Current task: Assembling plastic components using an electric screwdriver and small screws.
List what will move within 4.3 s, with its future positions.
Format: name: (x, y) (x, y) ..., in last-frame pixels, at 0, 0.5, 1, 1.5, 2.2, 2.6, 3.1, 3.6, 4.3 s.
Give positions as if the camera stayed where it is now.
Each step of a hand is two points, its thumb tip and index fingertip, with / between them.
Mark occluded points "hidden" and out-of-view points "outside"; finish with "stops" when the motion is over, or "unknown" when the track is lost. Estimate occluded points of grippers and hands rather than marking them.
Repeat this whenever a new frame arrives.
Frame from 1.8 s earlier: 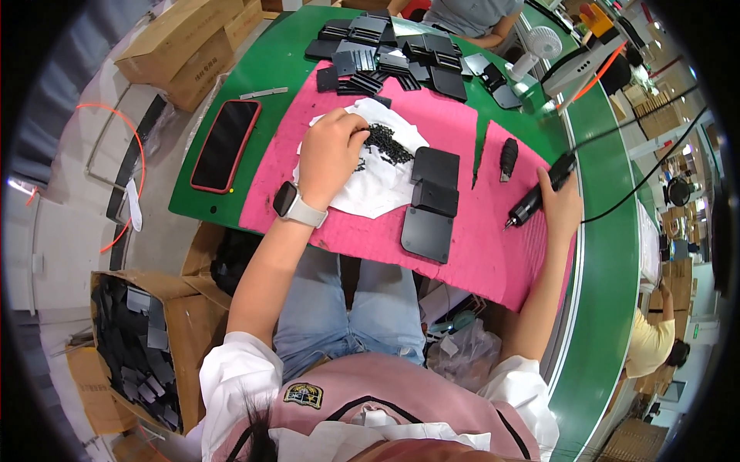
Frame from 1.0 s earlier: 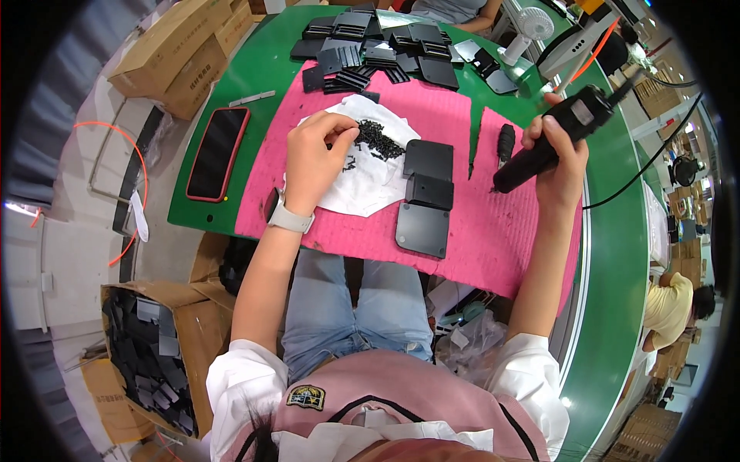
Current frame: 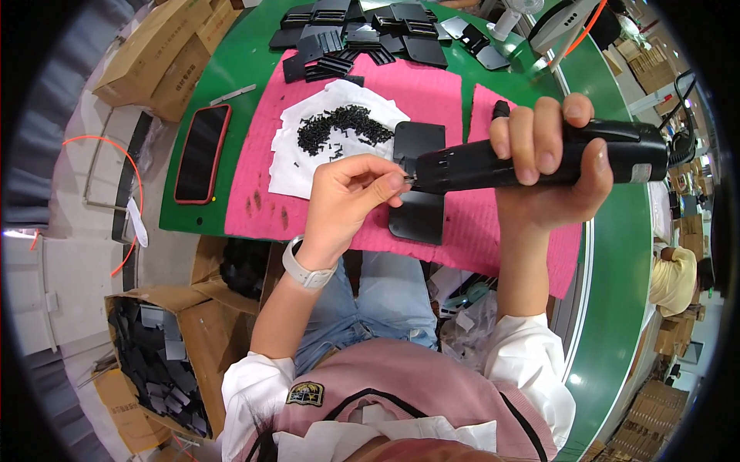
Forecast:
black electric screwdriver: (538, 158) (524, 122) (505, 101) (495, 100) (539, 185) (537, 200) (532, 198) (553, 145) (537, 122)
left hand: (399, 176)/(400, 173) (408, 173)/(396, 155) (410, 177)/(399, 166) (408, 175)/(397, 164) (303, 162)/(295, 163) (381, 216)/(383, 204) (398, 230)/(402, 213) (428, 200)/(417, 157) (423, 196)/(417, 160)
right hand: (605, 148)/(582, 112) (512, 112)/(492, 89) (440, 110)/(449, 105) (425, 122)/(436, 110) (553, 201)/(536, 156) (606, 209)/(584, 167) (594, 197)/(572, 165) (549, 136)/(534, 113) (501, 120)/(497, 115)

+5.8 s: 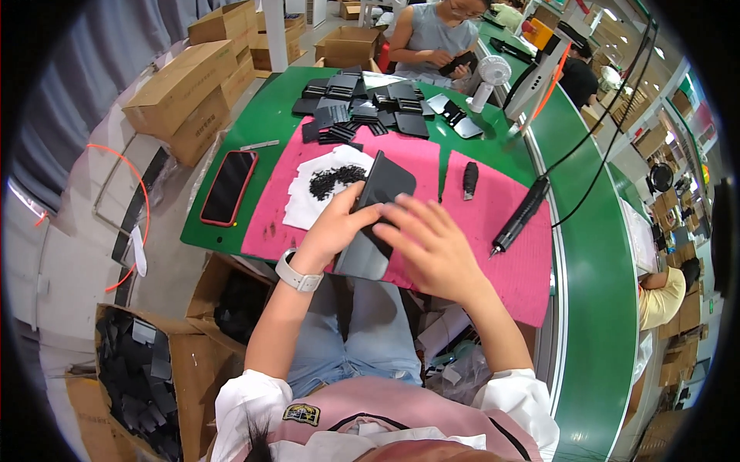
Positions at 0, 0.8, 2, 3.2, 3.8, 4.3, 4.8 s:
black hinged plastic stand: (408, 110) (408, 110) (314, 204) (317, 203) (316, 202) (380, 247) (392, 216)
small black plastic plate: hidden hidden hidden (378, 123) (415, 205) (389, 249) (397, 212)
left hand: (378, 211)/(384, 195) outside (301, 195)/(300, 184) (303, 195)/(302, 182) (300, 192)/(306, 182) (377, 237)/(382, 229) (393, 205)/(395, 198)
right hand: (418, 254)/(395, 225) (411, 118)/(414, 104) (365, 139)/(371, 132) (375, 112)/(372, 107) (416, 219)/(419, 203) (401, 265)/(402, 249) (405, 231)/(406, 211)

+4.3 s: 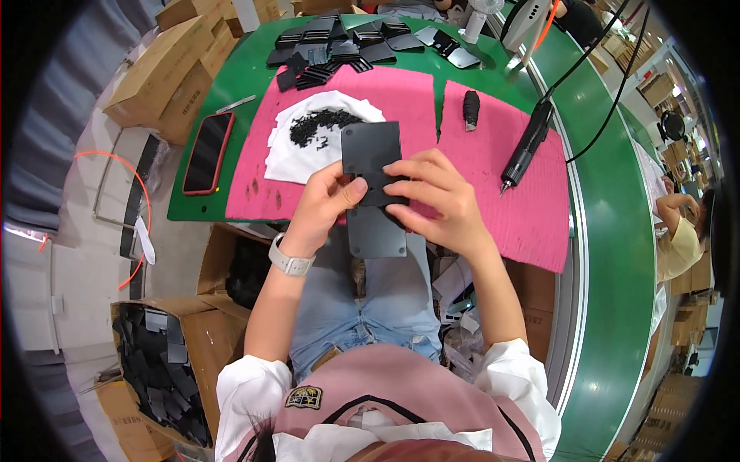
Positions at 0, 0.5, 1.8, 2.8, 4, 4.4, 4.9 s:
black electric screwdriver: (527, 143) (527, 143) (530, 146) (488, 31) (479, 59) (498, 82) (481, 81)
black hinged plastic stand: (373, 189) (387, 143) (409, 152) stops
small black plastic plate: (382, 191) (391, 142) (417, 148) stops
left hand: (365, 178)/(373, 169) (384, 142)/(387, 135) (361, 124)/(351, 115) (355, 92)/(364, 98) (397, 130)/(391, 123) (398, 139)/(396, 131) (404, 156)/(400, 148)
right hand: (397, 207)/(396, 189) (400, 169)/(399, 147) (517, 124)/(541, 128) outside (521, 23)/(472, 4) (535, 52)/(481, 32) (457, 73)/(434, 62)

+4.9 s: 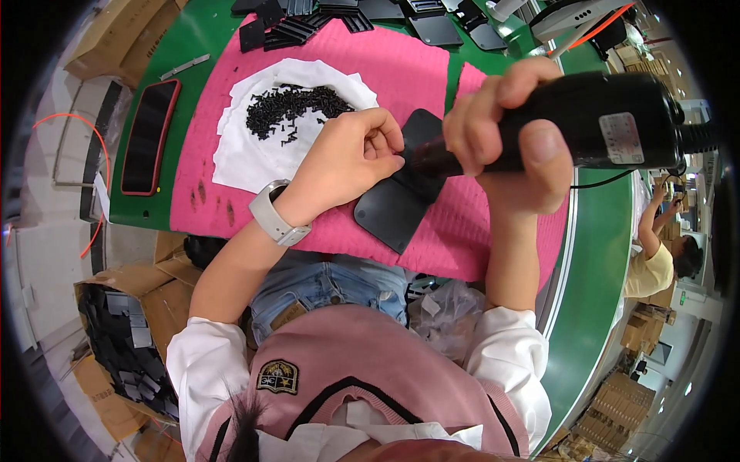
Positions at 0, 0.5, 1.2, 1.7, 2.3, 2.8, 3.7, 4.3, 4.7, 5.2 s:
black electric screwdriver: (549, 129) (548, 122) (566, 142) (559, 149) (577, 147) (569, 153) (547, 155) (552, 165) stops
black hinged plastic stand: (405, 185) (405, 185) (405, 185) (405, 185) (405, 185) (405, 185) (424, 140) (271, 208) (177, 367) hidden
small black plastic plate: (419, 181) (419, 181) (419, 181) (419, 181) (419, 181) (419, 181) (424, 135) hidden hidden hidden
left hand: (396, 163)/(393, 150) (397, 164)/(393, 157) (409, 145)/(398, 145) (411, 152)/(408, 156) (419, 189)/(417, 122) (415, 188)/(422, 128) (414, 153)/(409, 108) (314, 175)/(305, 148) (166, 375)/(166, 368) (185, 365)/(187, 364)
right hand: (543, 138)/(498, 81) (496, 148)/(472, 100) (660, 176)/(629, 100) (650, 190)/(618, 119) (623, 179)/(566, 99) (551, 186)/(523, 119) (550, 137)/(553, 125) (374, 250)/(378, 219) (362, 202)/(357, 202) (392, 21)/outside

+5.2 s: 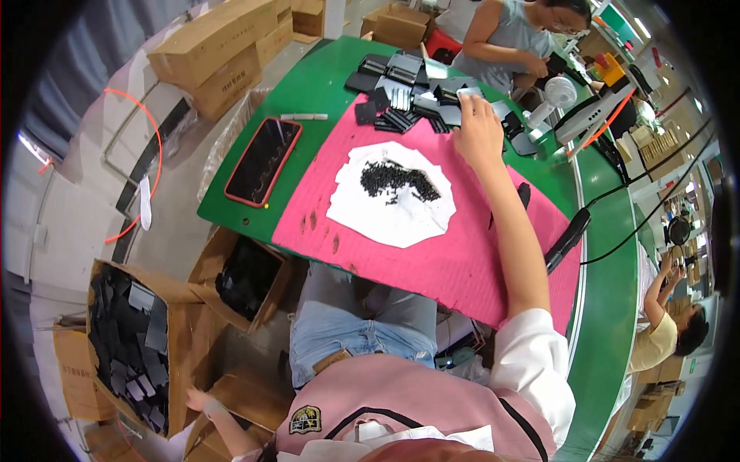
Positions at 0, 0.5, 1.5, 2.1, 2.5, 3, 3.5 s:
black hinged plastic stand: (473, 106) (484, 115) (393, 155) (398, 167) (403, 181) (452, 218) (464, 236)
small black plastic plate: hidden hidden (433, 111) (424, 165) (412, 175) (459, 212) (469, 232)
left hand: (188, 384)/(189, 384) (277, 174)/(278, 162) (380, 125)/(390, 128) (390, 133)/(398, 137) (402, 145)/(409, 150) (404, 158)/(398, 160) (401, 174)/(399, 168)
right hand: (460, 126)/(465, 96) (474, 127)/(495, 108) (441, 120)/(441, 109) (440, 181)/(439, 165) (424, 192)/(422, 172) (462, 232)/(470, 214) (563, 227)/(566, 224)

